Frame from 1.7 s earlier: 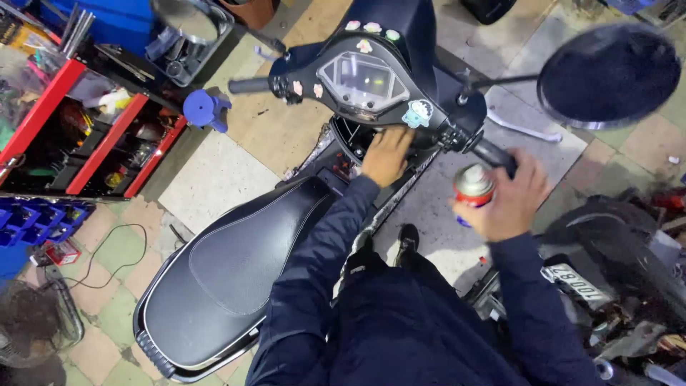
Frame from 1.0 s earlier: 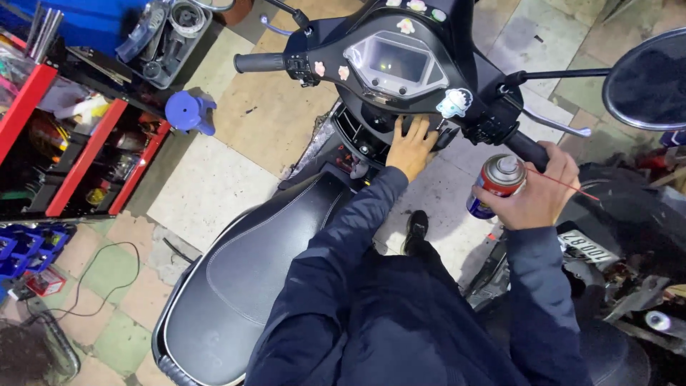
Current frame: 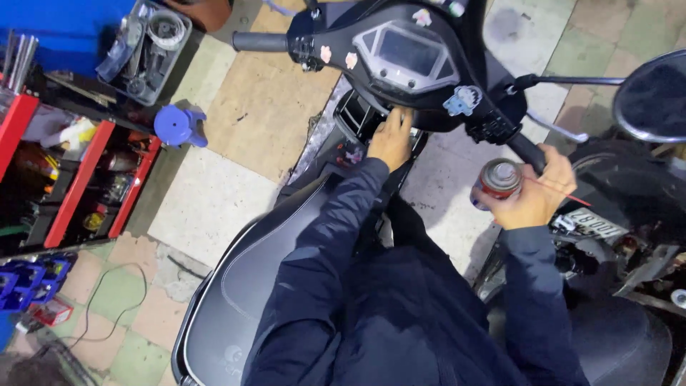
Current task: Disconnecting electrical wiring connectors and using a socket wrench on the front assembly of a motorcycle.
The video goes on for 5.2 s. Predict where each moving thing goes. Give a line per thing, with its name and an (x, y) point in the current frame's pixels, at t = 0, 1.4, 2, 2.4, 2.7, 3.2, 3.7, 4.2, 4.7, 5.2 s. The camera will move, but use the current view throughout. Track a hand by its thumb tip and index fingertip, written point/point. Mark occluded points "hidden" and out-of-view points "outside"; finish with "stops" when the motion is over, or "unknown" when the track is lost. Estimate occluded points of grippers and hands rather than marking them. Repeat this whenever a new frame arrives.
spray can with red straw: (496, 184) (407, 168) (378, 125) (379, 125) (386, 123) (389, 119) (392, 119) (388, 118) (394, 114) hidden
scooter handlebar with dashboard: (407, 54) (412, 56) (412, 56) (412, 56) (412, 56) (412, 56) (412, 56) (412, 56) (412, 56) (386, 73)
left hand: (403, 139)/(409, 107) (385, 170)/(387, 142) (390, 171)/(389, 143) (389, 169)/(388, 145) (387, 166)/(388, 143) (390, 167)/(391, 142) (396, 165)/(397, 137) (396, 203)/(393, 177) (407, 201)/(404, 185) (479, 175)/(471, 164)
right hand: (474, 191)/(509, 169) (400, 193)/(430, 148) (375, 132)/(399, 116) (376, 133)/(400, 116) (377, 133)/(414, 114) (382, 135)/(420, 105) (392, 135)/(416, 117) (396, 133)/(419, 112) (440, 164)/(457, 145) (503, 149)/(504, 139)

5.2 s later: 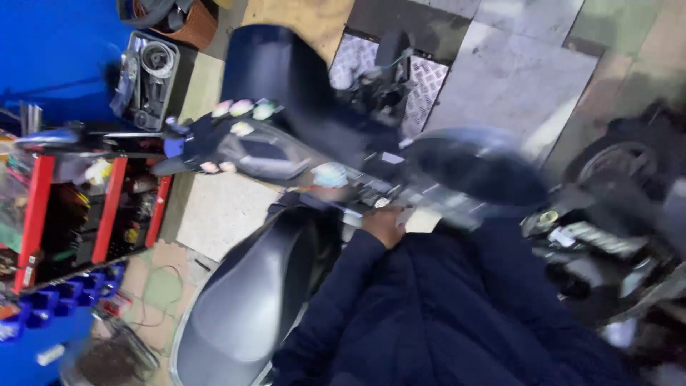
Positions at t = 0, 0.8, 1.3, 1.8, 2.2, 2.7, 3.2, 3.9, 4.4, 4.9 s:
scooter handlebar with dashboard: (268, 155) (269, 135) (269, 135) (269, 135) (269, 135) (269, 135) (269, 135) hidden hidden hidden
left hand: (404, 223)/(402, 207) (447, 103)/(437, 99) outside outside outside (279, 21)/(282, 31) (279, 62)/(283, 69) (333, 66)/(333, 72) (397, 72)/(406, 63) (389, 66)/(385, 57)
right hand: (433, 193)/(439, 179) (472, 63)/(468, 57) outside outside outside (263, 37)/(267, 48) (302, 122)/(304, 126) (298, 200)/(299, 196) (303, 89)/(306, 99) (346, 74)/(354, 80)

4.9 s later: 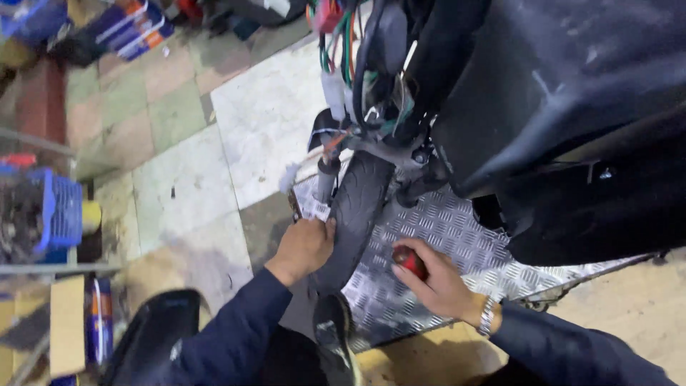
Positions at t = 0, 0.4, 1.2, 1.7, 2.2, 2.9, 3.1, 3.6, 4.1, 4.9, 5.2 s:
red-handled screwdriver: (408, 262) (394, 256) (263, 179) (231, 64) outside outside outside outside outside outside outside
scooter front wheel and fork: (352, 220) (351, 224) (294, 198) (296, 209) (324, 231) (321, 187) (325, 181) (323, 198) stops
left hand: (327, 220)/(322, 243) (329, 222)/(314, 247) (236, 175)/(266, 159) (244, 54)/(243, 36) outside outside outside outside outside outside outside
right hand: (397, 271)/(393, 248) (379, 260)/(377, 243) (260, 174)/(285, 154) (266, 146)/(298, 109) (308, 152)/(321, 128) (313, 124)/(320, 124) (322, 113)/(322, 120) (323, 115)/(327, 124) (323, 118)/(313, 142) (320, 124)/(324, 132) (316, 118)/(323, 133)

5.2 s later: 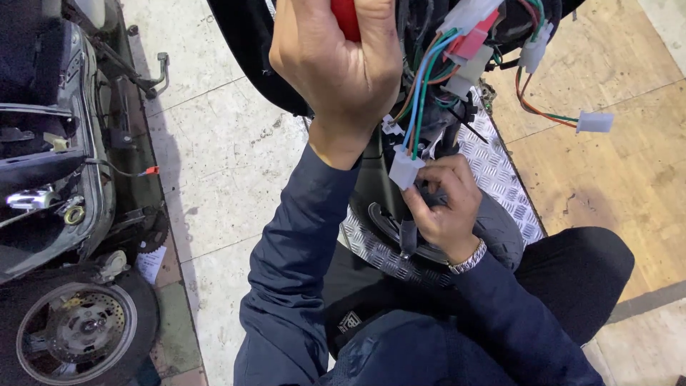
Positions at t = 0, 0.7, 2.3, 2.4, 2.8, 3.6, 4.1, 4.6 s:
red-handled screwdriver: (346, 24) (361, 67) (358, 38) (365, 33) (372, 35) (387, 27) (389, 1) outside
left hand: outside outside/(342, 27) outside outside outside outside outside outside

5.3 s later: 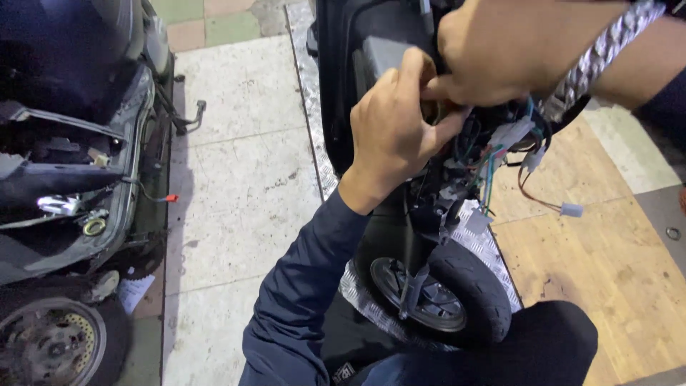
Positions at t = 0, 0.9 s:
right hand: (423, 88)/(502, 77) (445, 99)/(452, 100)

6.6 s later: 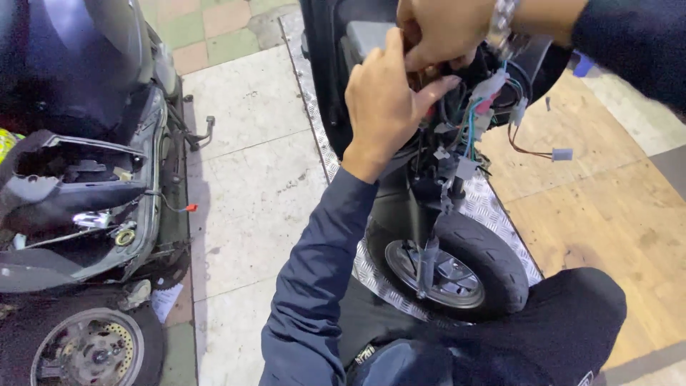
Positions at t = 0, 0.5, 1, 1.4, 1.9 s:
red-handled screwdriver: (429, 96) (527, 165) (618, 228) (460, 259) (455, 261)
left hand: (455, 79)/(403, 53) (412, 180)/(408, 169) (410, 180)/(405, 175) (402, 181)/(396, 179) (407, 181)/(410, 172)

